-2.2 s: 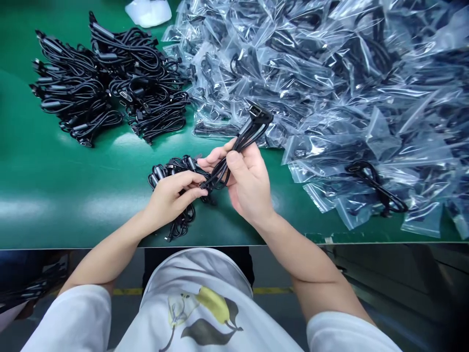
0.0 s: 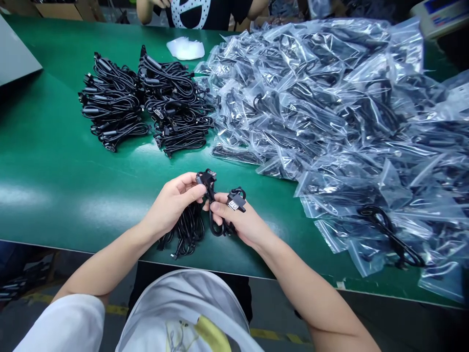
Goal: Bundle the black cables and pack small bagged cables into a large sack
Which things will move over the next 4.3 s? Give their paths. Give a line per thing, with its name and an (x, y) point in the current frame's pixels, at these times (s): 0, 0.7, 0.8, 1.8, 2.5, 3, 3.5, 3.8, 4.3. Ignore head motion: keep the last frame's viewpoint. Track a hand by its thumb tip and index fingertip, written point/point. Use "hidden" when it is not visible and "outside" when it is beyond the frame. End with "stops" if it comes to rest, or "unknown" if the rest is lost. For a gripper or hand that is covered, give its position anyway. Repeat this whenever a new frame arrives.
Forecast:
coiled black cable: (234, 207) (244, 209) (240, 211) (279, 198) (226, 197) (260, 187) (243, 196) (250, 188) (263, 186)
coiled black cable: (211, 200) (222, 196) (222, 197) (262, 177) (224, 195) (252, 189) (233, 198) (239, 188) (253, 183)
coiled black cable: hidden hidden hidden hidden (211, 188) (236, 180) (218, 203) (224, 186) (238, 178)
left hand: (212, 185)/(207, 187) (208, 187)/(203, 179) (208, 186)/(203, 179) (228, 215)/(224, 212) (198, 178)/(200, 177) (198, 176)/(198, 175) (198, 177)/(191, 169) (206, 188)/(200, 182) (228, 223)/(222, 212)
right hand: (206, 203)/(207, 212) (209, 200)/(220, 212) (209, 201)/(219, 210) (245, 179)/(256, 192) (219, 199)/(223, 201) (236, 186)/(238, 188) (223, 203)/(220, 203) (225, 194)/(225, 190) (235, 182)/(233, 183)

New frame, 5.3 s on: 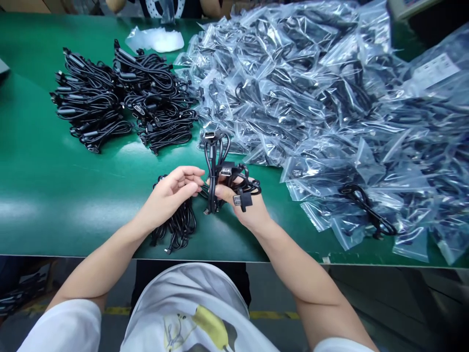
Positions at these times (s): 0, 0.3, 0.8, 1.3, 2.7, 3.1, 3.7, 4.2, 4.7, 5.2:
coiled black cable: (240, 186) (221, 204) (221, 202) (208, 218) (225, 205) (220, 202) (91, 103) (82, 98) stops
coiled black cable: (230, 178) (209, 199) (211, 197) (202, 213) (215, 201) (212, 199) (87, 101) (83, 92) stops
coiled black cable: (214, 170) (192, 186) (192, 190) (187, 189) (191, 187) (187, 185) (77, 98) (83, 87) stops
coiled black cable: hidden hidden hidden hidden hidden hidden hidden hidden (183, 197) (202, 190)
left hand: (200, 186)/(203, 177) (189, 179)/(187, 173) (186, 179)/(182, 172) (189, 184)/(181, 169) (183, 187)/(182, 179) (181, 180)/(180, 179) (12, 141)/(17, 132) (66, 135)/(63, 130) (140, 197)/(137, 180) (181, 205)/(179, 185)
right hand: (208, 188)/(210, 185) (192, 205)/(201, 206) (192, 207)/(200, 209) (202, 201)/(196, 201) (209, 193)/(199, 193) (210, 192)/(200, 191) (99, 119)/(95, 107) (92, 107)/(88, 85) (165, 232)/(184, 189) (210, 204)/(201, 195)

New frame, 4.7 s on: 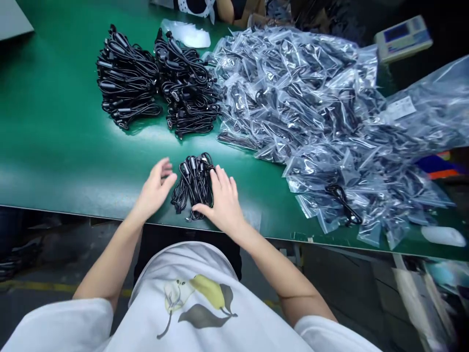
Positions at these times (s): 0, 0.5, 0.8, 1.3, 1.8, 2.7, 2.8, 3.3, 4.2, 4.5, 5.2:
coiled black cable: (208, 176) (227, 171) (233, 168) (256, 124) (219, 160) (221, 161) (226, 165) (225, 173) (268, 151) (270, 152) (257, 171)
left hand: (175, 170)/(169, 156) (205, 183)/(203, 167) (193, 169)/(194, 159) (214, 143)/(217, 141) (218, 147)/(210, 148) (220, 150)/(213, 143) (221, 152)/(216, 144) (222, 149)/(218, 149) (236, 179)/(233, 179) (234, 175)/(231, 174) (228, 162)/(216, 159)
right hand: (190, 204)/(208, 170) (233, 183)/(223, 177) (245, 176)/(235, 171) (250, 159)/(244, 148) (222, 172)/(218, 168) (222, 173)/(216, 171) (225, 170)/(215, 176) (218, 180)/(216, 184) (257, 151)/(257, 153) (260, 151)/(261, 152) (235, 171)/(244, 175)

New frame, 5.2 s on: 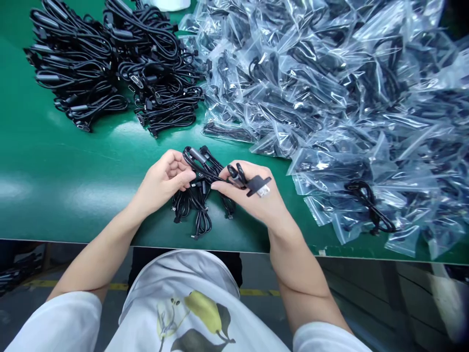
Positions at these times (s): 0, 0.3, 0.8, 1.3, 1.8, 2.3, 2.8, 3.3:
coiled black cable: (242, 180) (221, 203) (213, 203) (226, 182) (227, 177) (222, 183) (228, 184) (223, 192)
coiled black cable: (202, 166) (198, 173) (193, 177) (202, 191) (208, 190) (199, 183) (202, 172) (202, 165)
left hand: (199, 172)/(187, 167) (196, 168)/(187, 165) (193, 169)/(188, 166) (191, 172)/(188, 170) (187, 164)/(187, 149) (190, 167)/(190, 162) (184, 167)/(186, 158) (188, 180)/(181, 165)
right hand: (213, 182)/(225, 185) (205, 182)/(214, 190) (202, 183)/(210, 187) (203, 190)/(187, 197) (203, 182)/(192, 190) (195, 185)/(196, 196) (202, 183)/(203, 195) (207, 184)/(201, 172)

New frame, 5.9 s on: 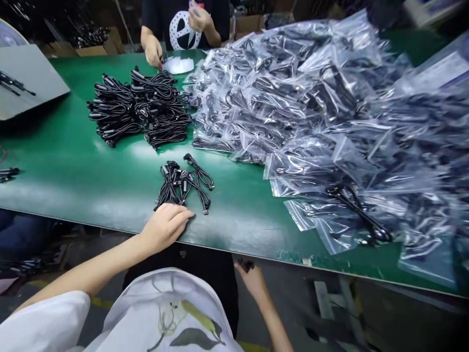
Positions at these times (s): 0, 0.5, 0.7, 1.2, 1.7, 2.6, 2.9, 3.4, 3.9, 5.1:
coiled black cable: (246, 264) (202, 172) (210, 168) (210, 174) (205, 173) (197, 175) (197, 174) (200, 173) (197, 175) (222, 162)
coiled black cable: (199, 192) (199, 192) (199, 192) (199, 192) (191, 179) (188, 185) (187, 184) (188, 180) (189, 185) (212, 155)
left hand: (184, 218)/(193, 215) (169, 148)/(174, 143) (170, 153)/(175, 145) (178, 163)/(183, 154) (184, 164)/(178, 168) (181, 163)/(179, 170) (179, 161)/(181, 168) (180, 162)/(183, 165) (182, 162)/(179, 159) (192, 188)/(186, 181)
right hand: (227, 258)/(229, 258) (205, 172)/(199, 169) (205, 167)/(200, 169) (209, 181)/(210, 174) (184, 179)/(190, 175) (176, 182)/(178, 182) (176, 179)/(177, 180) (179, 178)/(177, 178) (178, 175)/(182, 182) (204, 152)/(202, 154)

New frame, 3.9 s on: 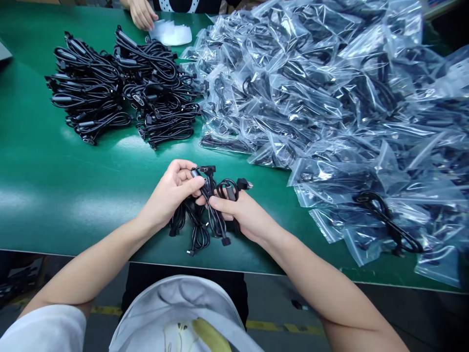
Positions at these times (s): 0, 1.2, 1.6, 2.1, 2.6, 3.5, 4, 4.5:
coiled black cable: (230, 196) (271, 181) (270, 184) (268, 184) (266, 185) (265, 186) (265, 185) (249, 191)
coiled black cable: (211, 203) (247, 168) (248, 165) (245, 166) (240, 181) (259, 164) (259, 165) (232, 188)
left hand: (207, 178)/(196, 169) (224, 214)/(212, 202) (222, 200)/(216, 200) (225, 202)/(215, 204) (224, 210)/(216, 213) (229, 211)/(225, 220) (230, 212)/(225, 220) (195, 178)/(201, 179)
right hand: (206, 199)/(205, 203) (244, 167)/(235, 167) (243, 172)/(236, 169) (244, 168)/(237, 170) (253, 157)/(233, 172) (260, 157)/(253, 165) (259, 159)/(252, 165) (220, 205)/(235, 202)

